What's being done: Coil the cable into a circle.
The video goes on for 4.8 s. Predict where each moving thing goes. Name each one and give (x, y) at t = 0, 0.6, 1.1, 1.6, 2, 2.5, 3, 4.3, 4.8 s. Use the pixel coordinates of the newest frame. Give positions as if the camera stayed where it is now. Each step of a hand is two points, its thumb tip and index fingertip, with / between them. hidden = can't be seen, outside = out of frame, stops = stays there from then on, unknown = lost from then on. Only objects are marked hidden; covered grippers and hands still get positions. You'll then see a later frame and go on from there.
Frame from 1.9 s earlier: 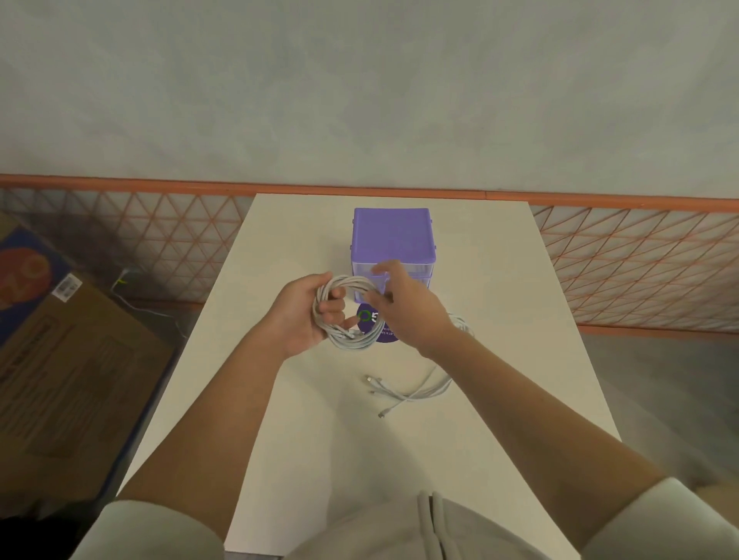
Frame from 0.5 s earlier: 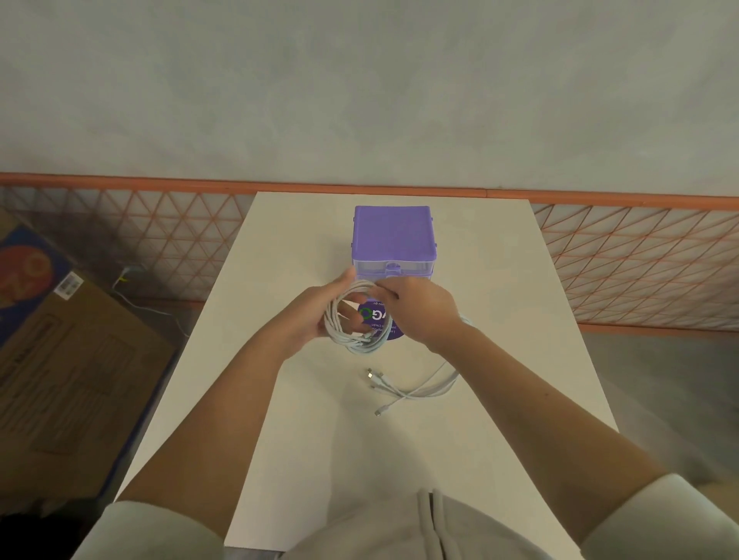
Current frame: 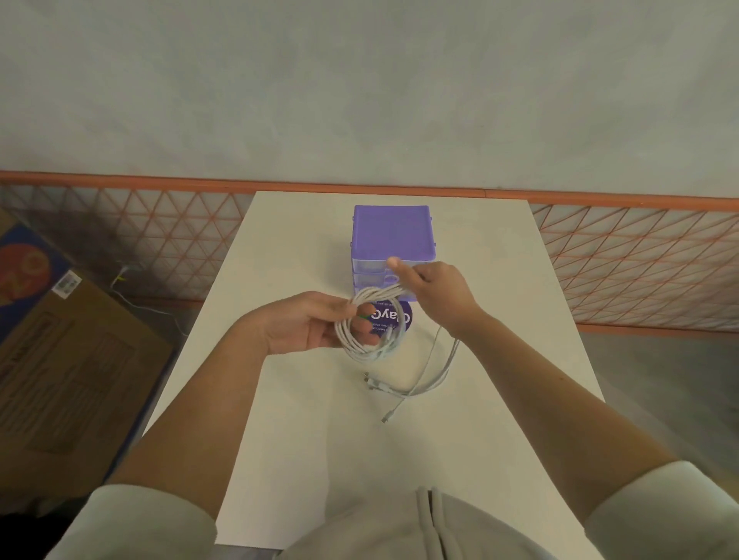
bundle of white cables: (371, 324) (385, 312) (367, 267) (368, 270) (367, 276) (370, 274) (364, 277) (354, 295) (361, 287)
left hand: (360, 314)/(375, 319) (373, 268)/(367, 297) (324, 235)/(337, 261) (333, 243)/(349, 269) (339, 250)/(354, 274) (340, 245)/(353, 273) (340, 252)/(355, 276) (354, 329)/(342, 301) (334, 318)/(325, 299)
right hand: (391, 260)/(425, 297) (418, 231)/(419, 284) (411, 274)/(394, 295) (384, 285)/(377, 288) (380, 272)/(372, 287) (384, 266)/(381, 291) (381, 271)/(399, 269) (370, 286)/(379, 292) (409, 270)/(415, 290)

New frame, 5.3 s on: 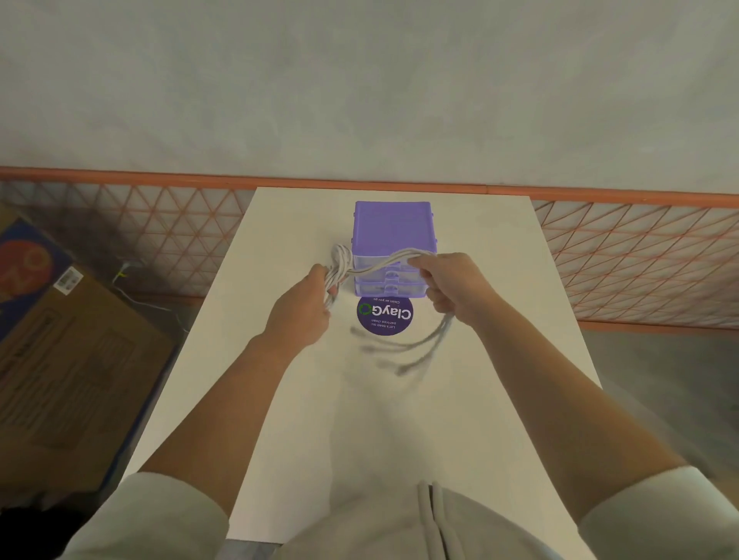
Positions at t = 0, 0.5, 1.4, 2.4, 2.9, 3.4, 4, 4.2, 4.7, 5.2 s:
bundle of white cables: (352, 274) (335, 296) (347, 288) (348, 295) (342, 284) (349, 294) stops
left hand: (326, 305)/(325, 288) (308, 265)/(325, 277) (310, 250)/(325, 280) (330, 250)/(321, 288) (319, 241)/(308, 277) (322, 245)/(321, 288) (318, 242)/(311, 283) (315, 239)/(309, 283) (333, 249)/(319, 278) (308, 248)/(317, 287)
right hand: (413, 264)/(431, 275) (395, 324)/(413, 338) (387, 308)/(396, 313) (358, 289)/(378, 317) (357, 300)/(373, 324) (359, 297)/(359, 307) (370, 300)/(361, 310) (370, 303)/(360, 315) (367, 286)/(375, 299) (370, 277)/(378, 289)

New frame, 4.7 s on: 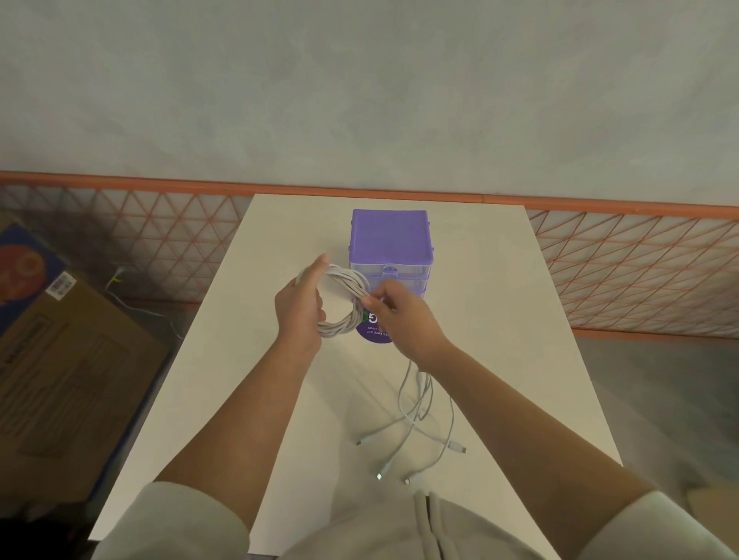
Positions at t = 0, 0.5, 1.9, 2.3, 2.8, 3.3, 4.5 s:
bundle of white cables: (342, 300) (342, 301) (362, 310) (379, 342) (394, 357) (390, 328) (343, 270)
left hand: (331, 257)/(316, 286) (306, 256)/(315, 295) (350, 274)/(351, 302) (366, 301)/(395, 320) (380, 320)/(394, 340) (394, 287)/(376, 317) (309, 234)/(318, 264)
right hand: (364, 294)/(373, 307) (367, 285)/(375, 297) (377, 290)/(391, 309) (386, 271)/(417, 310) (374, 271)/(397, 303) (407, 242)/(399, 288) (420, 345)/(417, 364)

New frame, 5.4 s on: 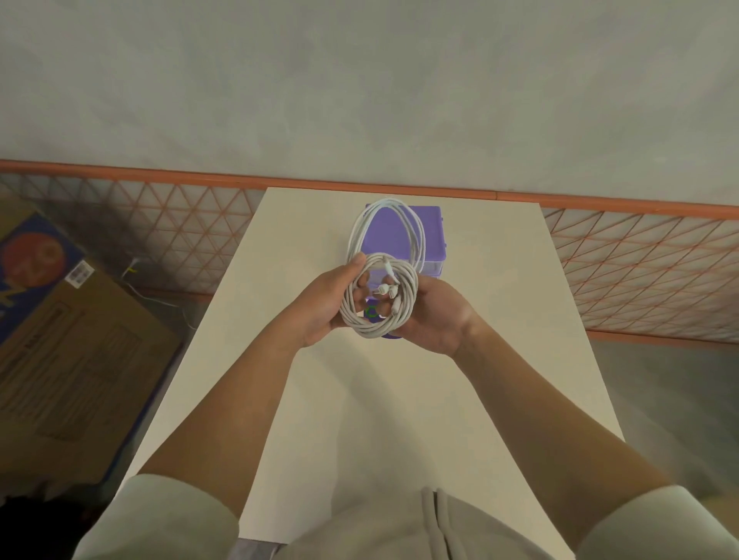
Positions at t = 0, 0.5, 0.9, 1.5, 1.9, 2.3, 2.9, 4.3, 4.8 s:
bundle of white cables: (381, 284) (380, 289) (376, 287) (341, 272) (338, 260) (339, 258) (337, 272) (334, 274) (368, 294)
left hand: (366, 253)/(371, 286) (370, 259)/(365, 288) (373, 267)/(364, 289) (329, 250)/(321, 278) (321, 232)/(314, 261) (333, 230)/(328, 261) (328, 228)/(323, 264) (288, 230)/(317, 269) (360, 258)/(376, 291)
right hand: (387, 271)/(367, 282) (377, 310)/(380, 307) (385, 314)/(393, 337) (392, 347)/(398, 351) (371, 293)/(380, 319) (377, 310)/(376, 304) (367, 288)/(383, 299) (362, 280)/(365, 287) (387, 275)/(389, 283)

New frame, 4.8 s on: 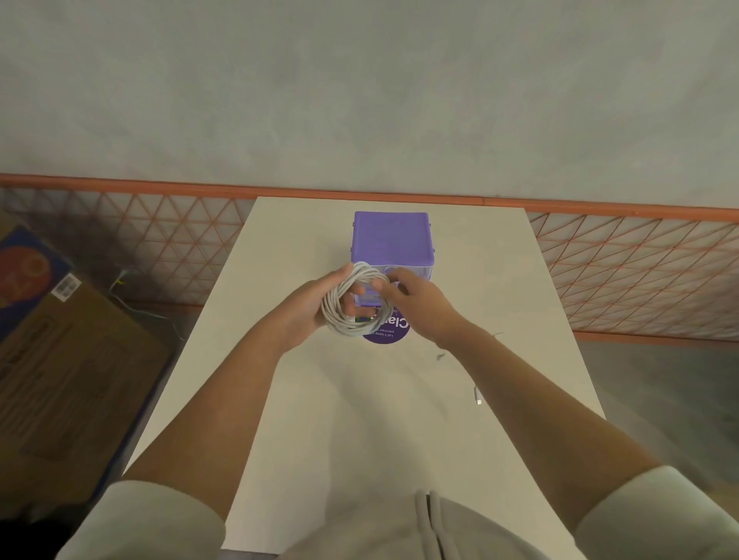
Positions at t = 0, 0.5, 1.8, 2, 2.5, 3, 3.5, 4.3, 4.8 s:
bundle of white cables: (358, 299) (371, 314) (368, 297) (359, 293) (359, 296) (362, 310) (368, 309) (368, 305) (353, 294)
left hand: (349, 264)/(365, 297) (362, 295)/(377, 313) (352, 250)/(358, 280) (338, 247)/(351, 275) (338, 252)/(348, 280) (349, 264)/(353, 290) (358, 265)/(357, 293) (359, 265)/(360, 290) (359, 263)/(343, 279)
right hand: (376, 280)/(379, 289) (394, 256)/(398, 294) (396, 277)/(395, 305) (402, 288)/(406, 305) (402, 297)/(405, 321) (413, 311)/(413, 324) (396, 284)/(387, 288) (394, 276)/(368, 293) (351, 309)/(375, 309)

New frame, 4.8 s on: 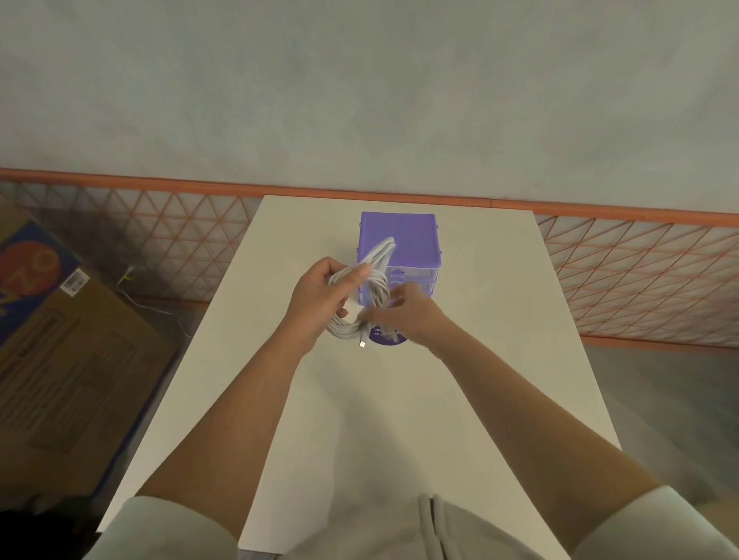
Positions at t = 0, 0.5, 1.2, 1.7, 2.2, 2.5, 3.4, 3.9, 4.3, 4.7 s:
bundle of white cables: (359, 296) (360, 296) (367, 301) (345, 292) (341, 291) (342, 296) stops
left hand: (366, 264)/(350, 280) (367, 267)/(350, 279) (378, 277)/(360, 285) (343, 257)/(328, 276) (335, 266)/(337, 278) (328, 253)/(313, 280) (316, 255)/(314, 282) (313, 253)/(302, 284) stops
right hand: (357, 310)/(381, 311) (382, 312)/(387, 329) (375, 312)/(372, 332) (359, 317)/(368, 340) (369, 323)/(370, 313) (357, 311)/(369, 338) (347, 320)/(365, 338) (354, 325)/(372, 350) (357, 333)/(383, 355) (359, 320)/(369, 334)

